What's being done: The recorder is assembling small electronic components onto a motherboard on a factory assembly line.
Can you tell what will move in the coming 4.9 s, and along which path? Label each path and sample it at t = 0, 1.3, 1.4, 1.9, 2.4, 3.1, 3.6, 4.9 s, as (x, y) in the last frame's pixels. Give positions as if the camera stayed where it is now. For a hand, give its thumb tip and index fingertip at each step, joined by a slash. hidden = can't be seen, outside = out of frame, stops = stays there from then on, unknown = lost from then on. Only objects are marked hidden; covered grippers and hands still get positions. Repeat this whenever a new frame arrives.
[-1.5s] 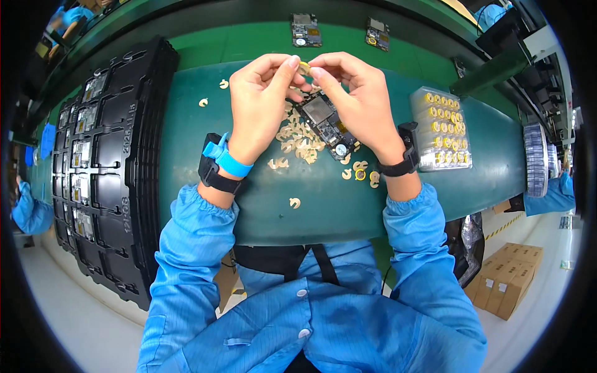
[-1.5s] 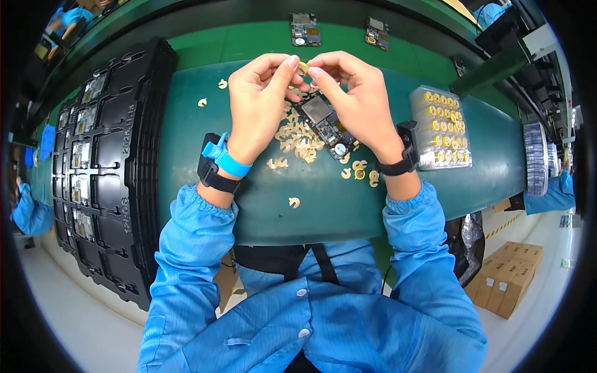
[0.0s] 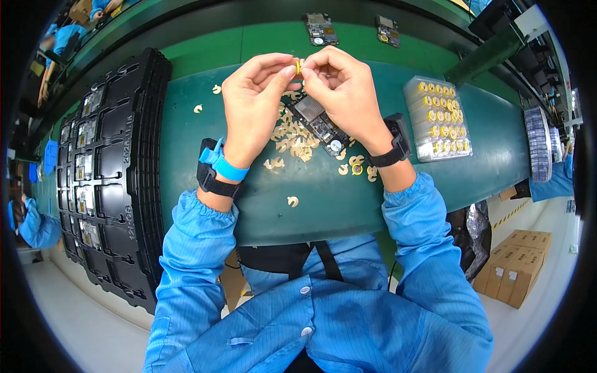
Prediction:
black circuit board: (321, 29) (321, 29) (321, 29) (321, 29) (350, 28) (294, 33) (304, 49) (292, 63)
yellow-rimmed coin battery: (298, 66) (305, 70) (305, 73) (345, 44) (366, 18) (324, 30) (291, 71) (287, 67)
left hand: (290, 67)/(293, 56) (291, 73)/(298, 66) (292, 74)/(298, 66) (287, 71)/(290, 63) (292, 73)/(298, 67) (278, 62)/(286, 53) (282, 62)/(295, 55) (284, 61)/(292, 52)
right hand: (304, 77)/(306, 71) (315, 69)/(310, 83) (314, 70)/(309, 84) (349, 45)/(345, 48) (353, 37)/(369, 19) (335, 31)/(339, 30) (303, 68)/(305, 71) (304, 65)/(304, 62)

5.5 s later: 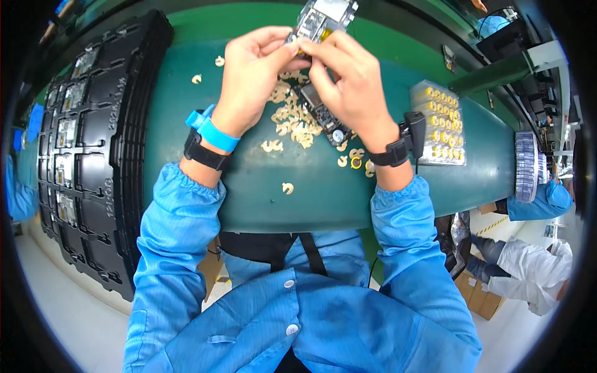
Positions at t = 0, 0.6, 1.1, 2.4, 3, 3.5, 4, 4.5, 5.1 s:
black circuit board: (322, 22) (331, 19) (358, 24) (439, 61) stops
black circuit board: (326, 116) (326, 116) (326, 116) (327, 38) (348, 60) (339, 50) (326, 43) (338, 43) (336, 50)
yellow-rimmed coin battery: (300, 46) (303, 43) (358, 34) (409, 48) stops
yellow-rimmed coin battery: (355, 162) (355, 162) (355, 162) (359, 164) (348, 87) (333, 66) stops
left hand: (298, 44)/(304, 34) (302, 41)/(308, 30) (301, 68)/(297, 57) (310, 52)/(326, 39) (337, 83)/(336, 82) (325, 66)/(333, 71) (328, 67)/(329, 66) (325, 68)/(324, 68) (331, 73)/(332, 72)
right hand: (315, 62)/(307, 47) (353, 37)/(357, 41) (376, 29)/(379, 28) (355, 173)/(362, 162) (355, 92)/(352, 72) (343, 66)/(338, 52) (341, 74)/(336, 55) (342, 75)/(340, 65) (337, 79)/(341, 75)

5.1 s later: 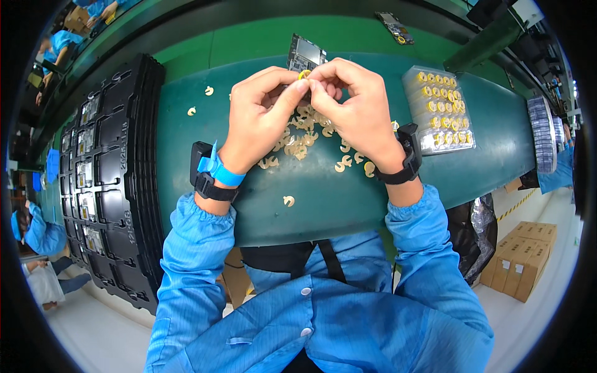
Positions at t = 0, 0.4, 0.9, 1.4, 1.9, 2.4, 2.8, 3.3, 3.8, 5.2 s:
black circuit board: (307, 58) (305, 61) (316, 69) (313, 78) (314, 70) (324, 72) (324, 76) (318, 75) (315, 76) (305, 89)
left hand: (305, 84)/(308, 81) (292, 75)/(296, 75) (299, 83)/(303, 83) (299, 80)/(307, 83) (294, 76)/(303, 61) stops
right hand: (313, 88)/(316, 83) (340, 90)/(353, 98) (317, 86)/(318, 80) (320, 88)/(318, 78) (323, 77)/(319, 78) (312, 85)/(314, 85) (311, 85)/(314, 87) (314, 84)/(318, 86) (313, 85)/(318, 88) (318, 87)/(324, 90)

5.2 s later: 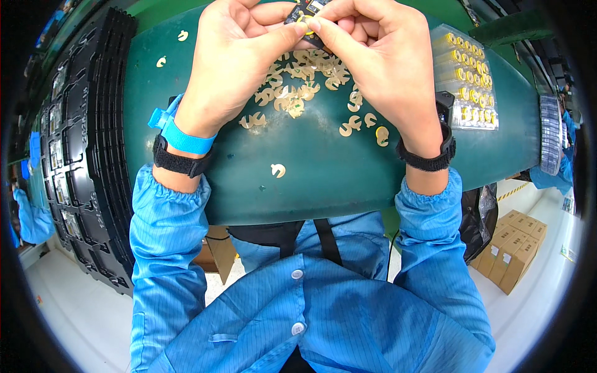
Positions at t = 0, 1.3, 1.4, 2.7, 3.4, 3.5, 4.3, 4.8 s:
black circuit board: (310, 15) outside stops
yellow-rimmed coin battery: hidden hidden hidden (214, 137) (27, 106) (27, 107) hidden hidden
right hand: (327, 22)/(336, 26) (494, 57)/(491, 59) (503, 64)/(501, 67) unknown

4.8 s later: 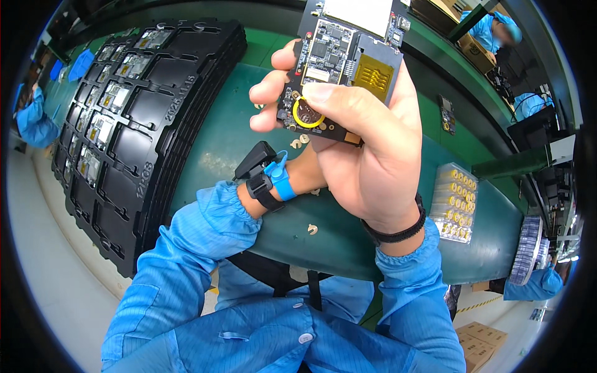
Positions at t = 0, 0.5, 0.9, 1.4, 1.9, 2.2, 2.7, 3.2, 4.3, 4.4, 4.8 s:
black circuit board: (343, 63) (344, 68) (348, 69) (345, 71) (386, 38) (406, 70) (461, 126) stops
yellow-rimmed coin battery: (309, 111) (307, 111) (309, 111) (307, 115) (368, 69) (400, 80) (462, 139) stops
right hand: (331, 82)/(305, 33) (334, 92)/(314, 32) (339, 95)/(316, 28) (344, 95)/(345, 14) (375, 41)/(368, 33) (399, 72)/(411, 70) (461, 212)/(463, 207) (461, 208)/(462, 201) (376, 152)/(375, 148) (374, 154)/(373, 152) (379, 154)/(379, 159)

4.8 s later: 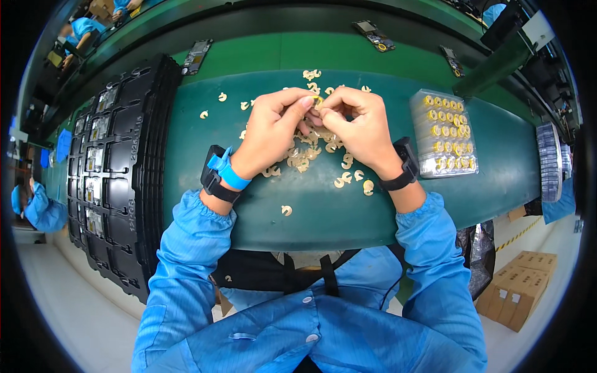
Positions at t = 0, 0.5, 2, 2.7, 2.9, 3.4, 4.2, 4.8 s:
yellow-rimmed coin battery: (317, 101) (315, 95) (332, 67) (375, 48) (354, 70) (320, 93) stops
black circuit board: (196, 57) (196, 57) (229, 41) (337, 75) (332, 77) (348, 77) (345, 80) (343, 79)
left hand: (311, 100)/(321, 102) (307, 97)/(313, 98) (224, 47)/(215, 41) (303, 89)/(314, 88) (305, 88)/(315, 85) (311, 95)/(321, 85) (312, 95)/(319, 85) (309, 94)/(316, 81)
right hand: (324, 112)/(328, 117) (325, 102)/(325, 96) (321, 99)/(335, 73) (353, 74)/(377, 51) (357, 74)/(359, 69) (330, 93)/(332, 93) (325, 95)/(332, 94) (326, 95)/(330, 90)

